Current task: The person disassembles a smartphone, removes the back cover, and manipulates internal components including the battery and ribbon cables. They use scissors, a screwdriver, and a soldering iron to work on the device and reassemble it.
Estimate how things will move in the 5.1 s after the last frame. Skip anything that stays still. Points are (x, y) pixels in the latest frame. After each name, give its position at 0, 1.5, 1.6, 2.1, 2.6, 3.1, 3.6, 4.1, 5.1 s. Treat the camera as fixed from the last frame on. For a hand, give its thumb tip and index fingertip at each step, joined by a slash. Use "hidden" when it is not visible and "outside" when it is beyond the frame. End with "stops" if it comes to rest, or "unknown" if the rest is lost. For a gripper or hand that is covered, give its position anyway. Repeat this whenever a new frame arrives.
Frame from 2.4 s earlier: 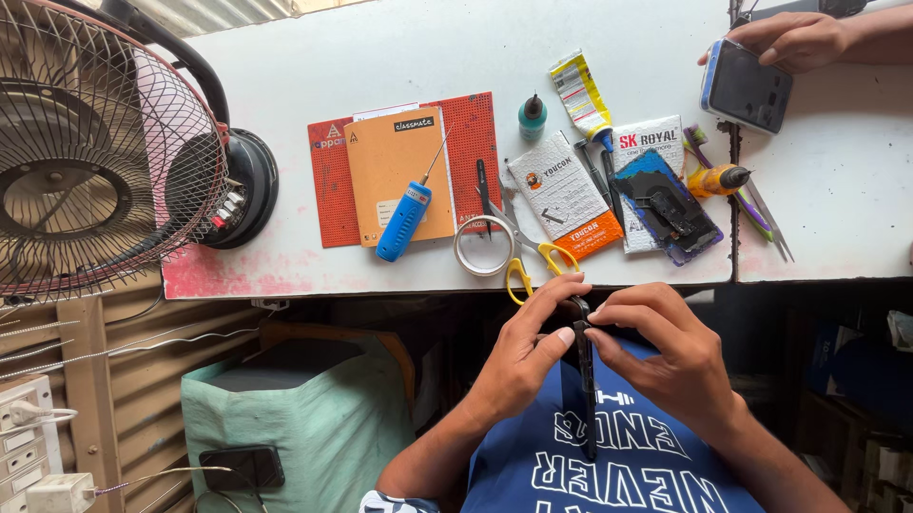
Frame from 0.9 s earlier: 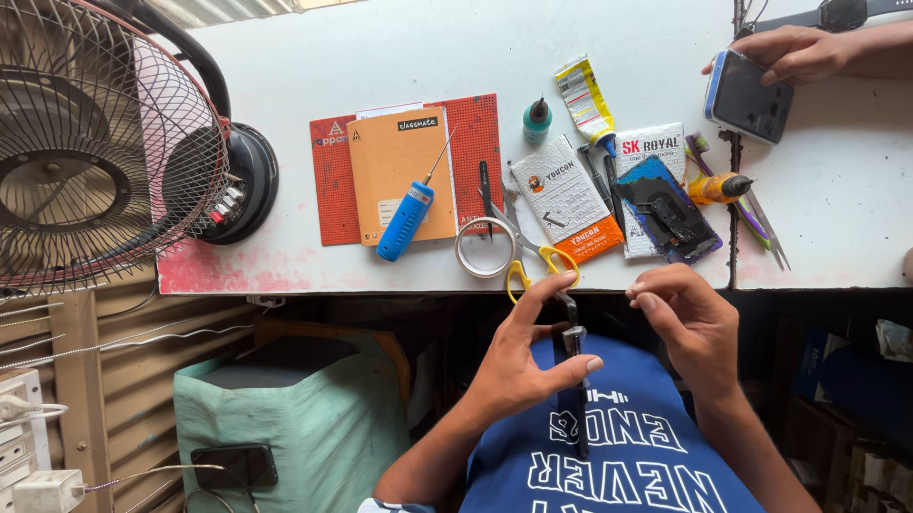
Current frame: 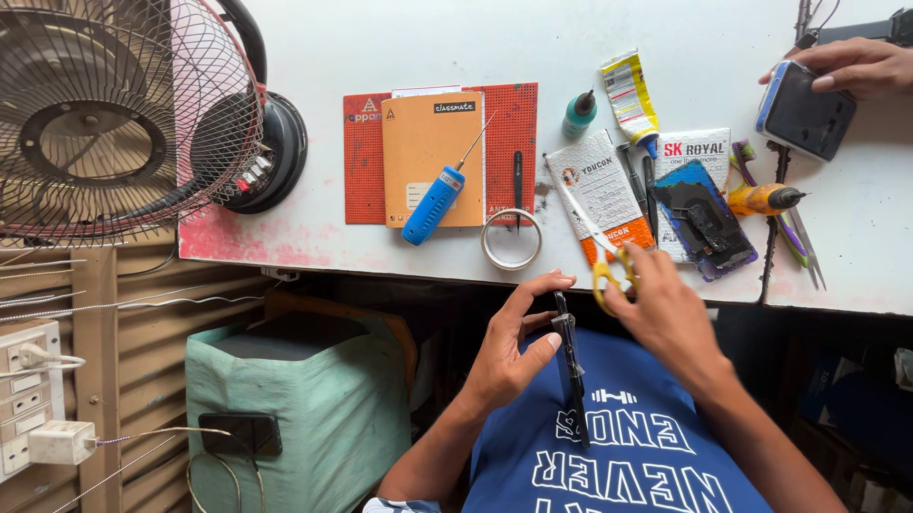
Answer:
black smartphone without back cover: (572, 369) (606, 380) (606, 379) (615, 381) (605, 380) (608, 379) (606, 377) (613, 372) (614, 382)
yellow-handled scissors: (598, 239) (708, 334) (709, 334) (698, 268) (659, 295) (655, 294) (682, 303) (719, 367) (714, 354)
left hand: (552, 342)/(565, 285) (618, 371)/(627, 289) (613, 371)/(621, 289) (612, 363)/(600, 320) (610, 348)/(613, 329) (598, 328)/(602, 314) (593, 335)/(610, 293) (605, 325)/(627, 277) (609, 330)/(613, 310)
right hand: (609, 291)/(626, 256) (758, 382)/(729, 314) (760, 384)/(731, 315) (651, 321)/(658, 268) (614, 337)/(620, 286) (613, 340)/(623, 279) (650, 357)/(660, 285) (746, 424)/(727, 340) (725, 405)/(694, 328)

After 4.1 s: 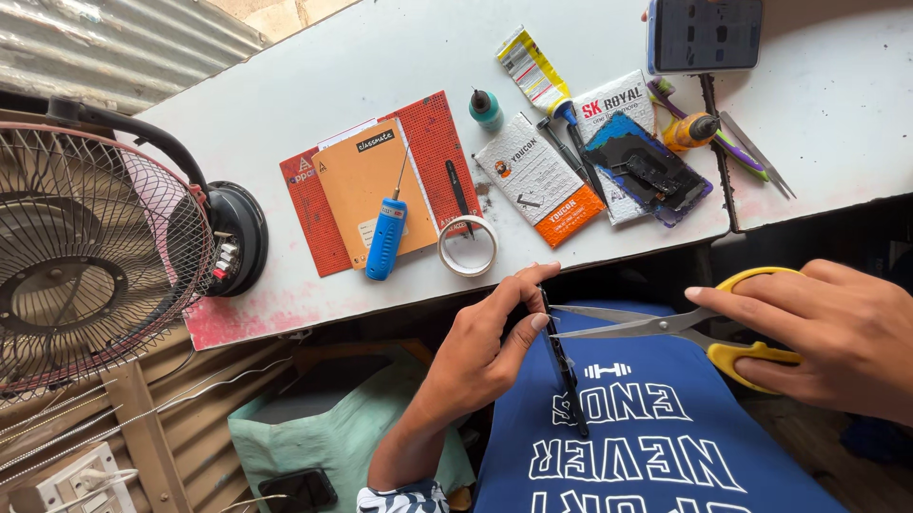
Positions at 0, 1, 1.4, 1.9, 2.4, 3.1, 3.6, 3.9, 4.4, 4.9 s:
yellow-handled scissors: (673, 325) (641, 321) (643, 321) (640, 320) (645, 317) (658, 310) (565, 211) (552, 208) stops
left hand: (544, 318)/(552, 265) (551, 321)/(551, 300) (552, 321)/(552, 302) (558, 320)/(552, 308) (553, 318)/(545, 310) (534, 304)/(524, 283) (520, 331)/(533, 292) (514, 324)/(534, 296) (519, 341)/(512, 264) (526, 348)/(520, 265)
right hand: (739, 366)/(691, 288) (695, 359)/(640, 292) (701, 362)/(645, 293) (695, 367)/(647, 291) (700, 358)/(647, 290) (728, 343)/(671, 273) (579, 251)/(602, 214) (570, 245)/(582, 221) (563, 334)/(564, 275) (565, 316)/(573, 279)

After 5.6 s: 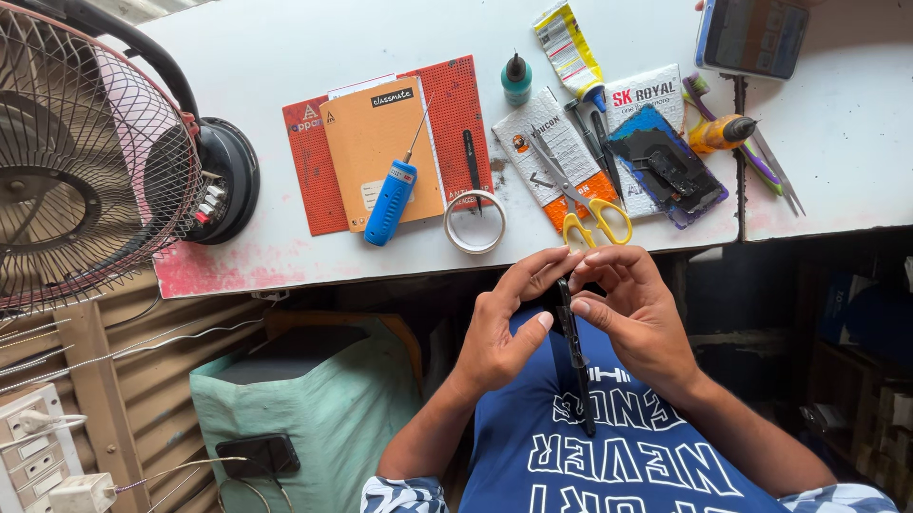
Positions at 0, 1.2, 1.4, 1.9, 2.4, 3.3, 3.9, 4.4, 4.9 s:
black smartphone without back cover: (576, 356) (579, 353) (579, 351) (557, 331) (548, 324) (500, 296) (504, 296) (518, 308) (540, 329)
left hand: (548, 323)/(561, 247) (551, 324)/(564, 248) (551, 324)/(566, 250) (542, 303)/(554, 257) (535, 305)/(529, 246) (469, 270)/(492, 224) (477, 263)/(496, 228) (497, 279)/(508, 244) (522, 308)/(535, 265)
right hand: (579, 310)/(591, 265) (588, 380)/(595, 306) (584, 365)/(594, 293) (584, 380)/(565, 322) (578, 375)/(558, 320) (541, 304)/(523, 269) (532, 326)/(506, 293) (549, 337)/(523, 304) (562, 324)/(543, 296)

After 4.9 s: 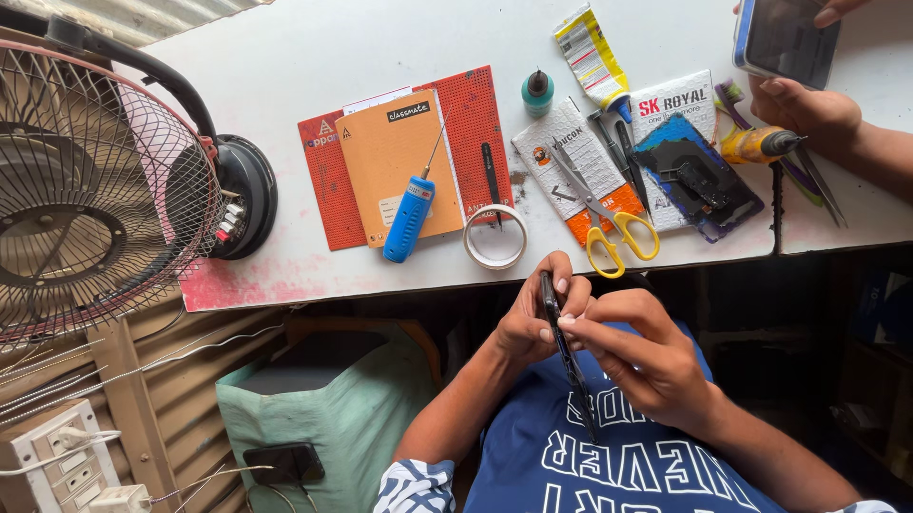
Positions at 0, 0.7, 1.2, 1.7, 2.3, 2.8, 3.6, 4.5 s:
black smartphone without back cover: (568, 356) (497, 371) (579, 361) hidden hidden outside (804, 336) (749, 313)
razor blade: hidden hidden hidden hidden hidden outside (881, 373) (831, 350)
left hand: (549, 335)/(560, 287) (462, 349)/(461, 308) (564, 323)/(560, 284) (873, 331)/(884, 293) outside outside (823, 361)/(794, 302) (771, 344)/(739, 279)
right hand: (590, 350)/(570, 324) (622, 302)/(605, 284) (693, 331)/(685, 307) (863, 502)/(869, 486) outside outside (880, 394)/(910, 379) (830, 362)/(861, 356)

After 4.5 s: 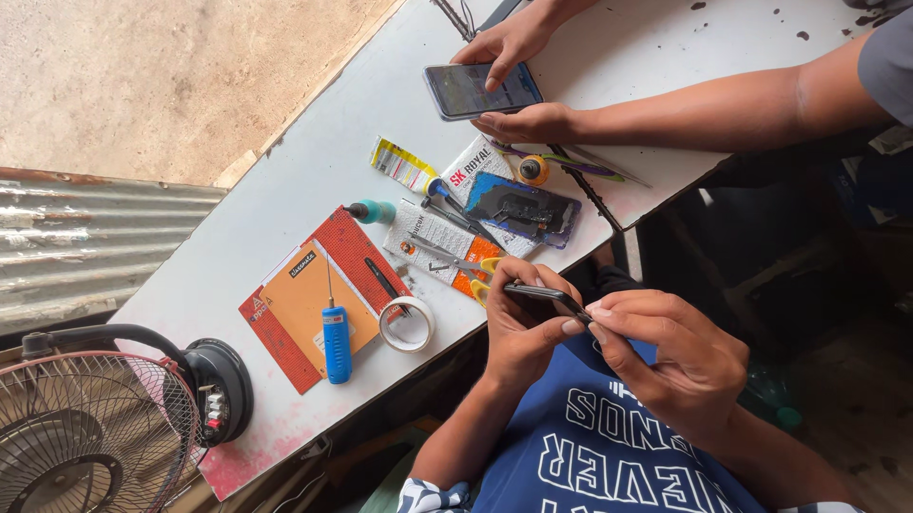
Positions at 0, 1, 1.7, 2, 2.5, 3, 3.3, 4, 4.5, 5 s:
black smartphone without back cover: (553, 309) (553, 324) (556, 322) (558, 324) (558, 329) (555, 338) (550, 337) (515, 347) (459, 366) (455, 317)
razor blade: (588, 318) (586, 320) (589, 323) (591, 326) (592, 329) (592, 342) (593, 349) (547, 292) (440, 293) (440, 293)
left hand: (577, 327)/(537, 285) (574, 329)/(537, 299) (577, 327)/(542, 299) (578, 330)/(544, 302) (573, 324)/(540, 296) (560, 317)/(527, 291) (551, 314)/(519, 291) (488, 315)/(468, 299) (417, 346)/(406, 337) (450, 327)/(411, 324)
right hand: (597, 326)/(605, 314) (589, 327)/(598, 318) (598, 329)/(603, 319) (603, 332)/(608, 323) (602, 337)/(606, 325) (602, 348)/(603, 339) (602, 356)/(605, 345) (552, 299)/(551, 280) (471, 327)/(456, 308) (498, 347)/(483, 316)

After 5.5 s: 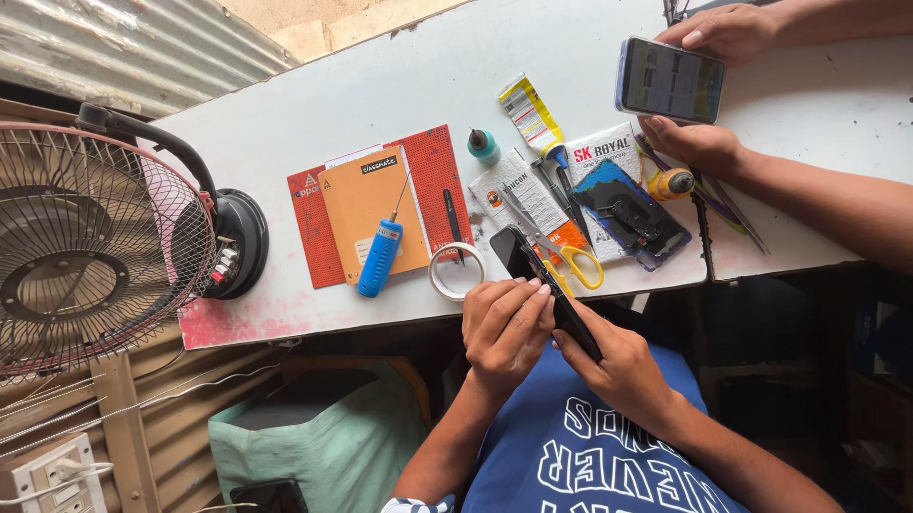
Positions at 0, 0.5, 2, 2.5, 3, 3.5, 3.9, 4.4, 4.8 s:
black smartphone without back cover: (549, 292) (551, 295) (576, 303) (574, 311) (574, 325) (566, 343) (552, 340) (520, 390) (474, 423)
left hand: (552, 297)/(546, 288) (547, 287)/(538, 288) (408, 316)/(403, 314) (412, 326)/(410, 307) (401, 298)/(396, 304) (390, 314)/(381, 311) (520, 333)/(515, 276) (472, 370)/(492, 328) (421, 412)/(446, 374)
right hand: (559, 340)/(561, 293) (564, 344)/(557, 304) (598, 339)/(589, 313) (598, 345)/(589, 317) (594, 364)/(589, 321) (587, 374)/(577, 333) (588, 379)/(572, 340) (598, 357)/(590, 324) (514, 316)/(511, 268)

